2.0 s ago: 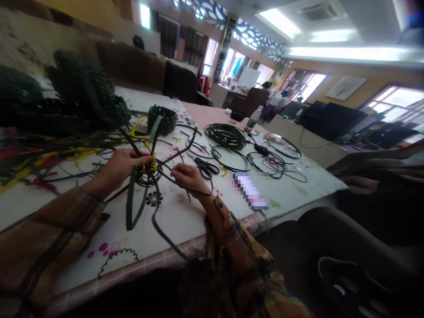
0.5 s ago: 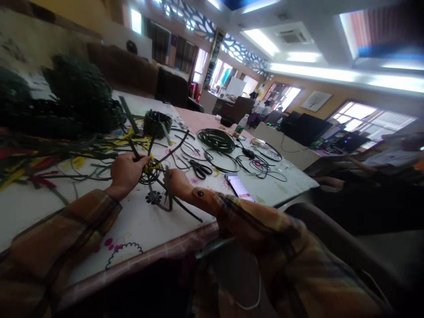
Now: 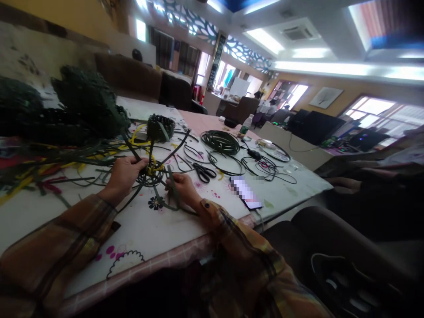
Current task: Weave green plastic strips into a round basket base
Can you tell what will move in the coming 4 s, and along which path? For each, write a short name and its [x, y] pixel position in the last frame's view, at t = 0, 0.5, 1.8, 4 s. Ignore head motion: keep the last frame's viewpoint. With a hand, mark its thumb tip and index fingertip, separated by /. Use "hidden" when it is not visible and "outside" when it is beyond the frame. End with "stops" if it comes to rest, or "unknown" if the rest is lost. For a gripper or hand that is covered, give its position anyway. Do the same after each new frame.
green and yellow woven basket base: [150, 173] [151, 173] [153, 176] [159, 182]
left hand: [149, 158]/[149, 160] [150, 158]/[150, 159] [150, 161]/[148, 162] [167, 190]/[163, 193]

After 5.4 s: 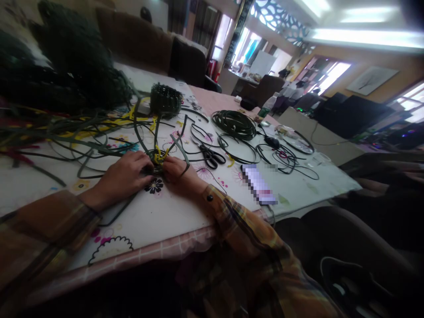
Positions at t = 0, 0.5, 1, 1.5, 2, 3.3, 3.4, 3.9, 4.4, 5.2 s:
left hand: [154, 174]/[152, 172] [154, 174]/[153, 173] [154, 173]/[155, 174] [155, 173]/[156, 173] [155, 170]/[155, 170] [156, 169]/[152, 173] [156, 169]/[152, 173] [156, 171]/[152, 173] [149, 167]/[152, 167] [155, 170]/[152, 175]

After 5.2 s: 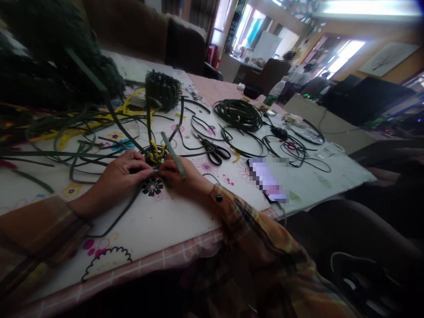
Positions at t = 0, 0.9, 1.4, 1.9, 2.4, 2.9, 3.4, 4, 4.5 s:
green and yellow woven basket base: [154, 159] [153, 161] [154, 159] [154, 161] [153, 162] [153, 161] [151, 159] [145, 157] [145, 160]
left hand: [153, 170]/[150, 176] [142, 164]/[138, 161] [149, 169]/[149, 172] [152, 173]/[151, 173] [154, 175]/[153, 172] [149, 175]/[149, 167] [143, 163]/[138, 153] [143, 169]/[137, 160] [145, 172]/[137, 160]
right hand: [160, 171]/[160, 177] [164, 174]/[165, 176] [165, 173]/[168, 175] [163, 172]/[166, 179] [162, 172]/[165, 179] [156, 175]/[155, 176] [158, 177]/[158, 179] [156, 181]/[158, 182] [152, 188]/[157, 186]

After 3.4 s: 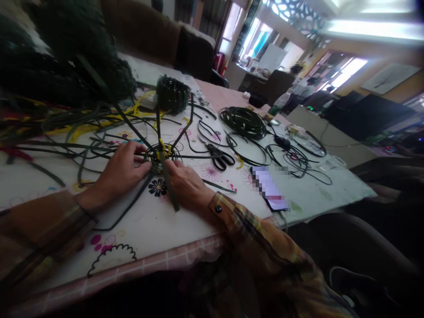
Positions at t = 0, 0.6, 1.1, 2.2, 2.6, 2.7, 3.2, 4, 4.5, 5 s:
green and yellow woven basket base: [159, 160] [153, 157] [153, 160] [154, 165] [153, 160] [151, 157] [147, 149] [154, 157] stops
left hand: [151, 163]/[147, 153] [151, 169]/[146, 160] [153, 172]/[145, 160] [154, 179]/[151, 162] [151, 174]/[148, 159] [149, 171]/[145, 156] [151, 166]/[143, 152] [151, 168]/[147, 154] [153, 171]/[150, 154] [152, 172]/[151, 155]
right hand: [165, 178]/[163, 180] [162, 182]/[163, 183] [157, 188]/[162, 187] [162, 178]/[160, 178] [171, 168]/[165, 174] [180, 162]/[169, 163] [172, 156]/[175, 159] [168, 160]/[179, 166] [169, 165]/[178, 167] [171, 165]/[180, 167]

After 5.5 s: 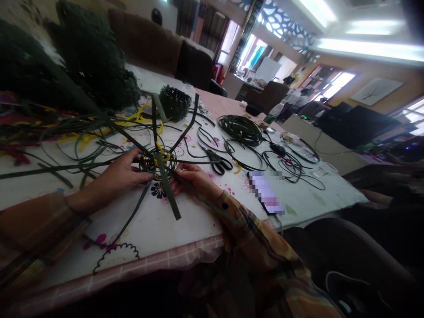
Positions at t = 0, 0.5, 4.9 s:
green and yellow woven basket base: [156, 163] [155, 165] [144, 145]
left hand: [156, 174]/[150, 158] [158, 175]/[151, 158] [141, 156]/[135, 132]
right hand: [170, 169]/[177, 172] [167, 170]/[176, 173] [141, 164]/[144, 168]

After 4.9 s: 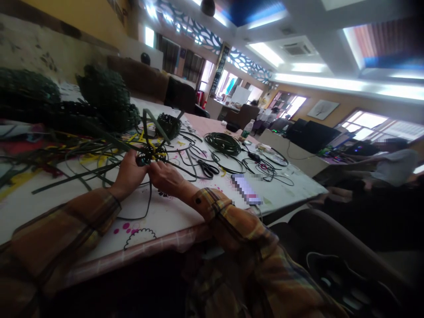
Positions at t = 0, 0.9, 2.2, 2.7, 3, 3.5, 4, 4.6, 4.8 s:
green and yellow woven basket base: [152, 157] [146, 150] [192, 149] [185, 152] [173, 172] [175, 175] [176, 177] stops
left hand: [149, 166]/[144, 149] [144, 160]/[136, 146] [130, 166]/[135, 166] unknown
right hand: [151, 172]/[151, 175] [151, 161]/[149, 164] [192, 150]/[194, 154] [188, 157]/[188, 158] [179, 177]/[177, 179] [192, 189]/[195, 196] [191, 188]/[181, 181] [185, 195]/[181, 184] [187, 193]/[180, 184]

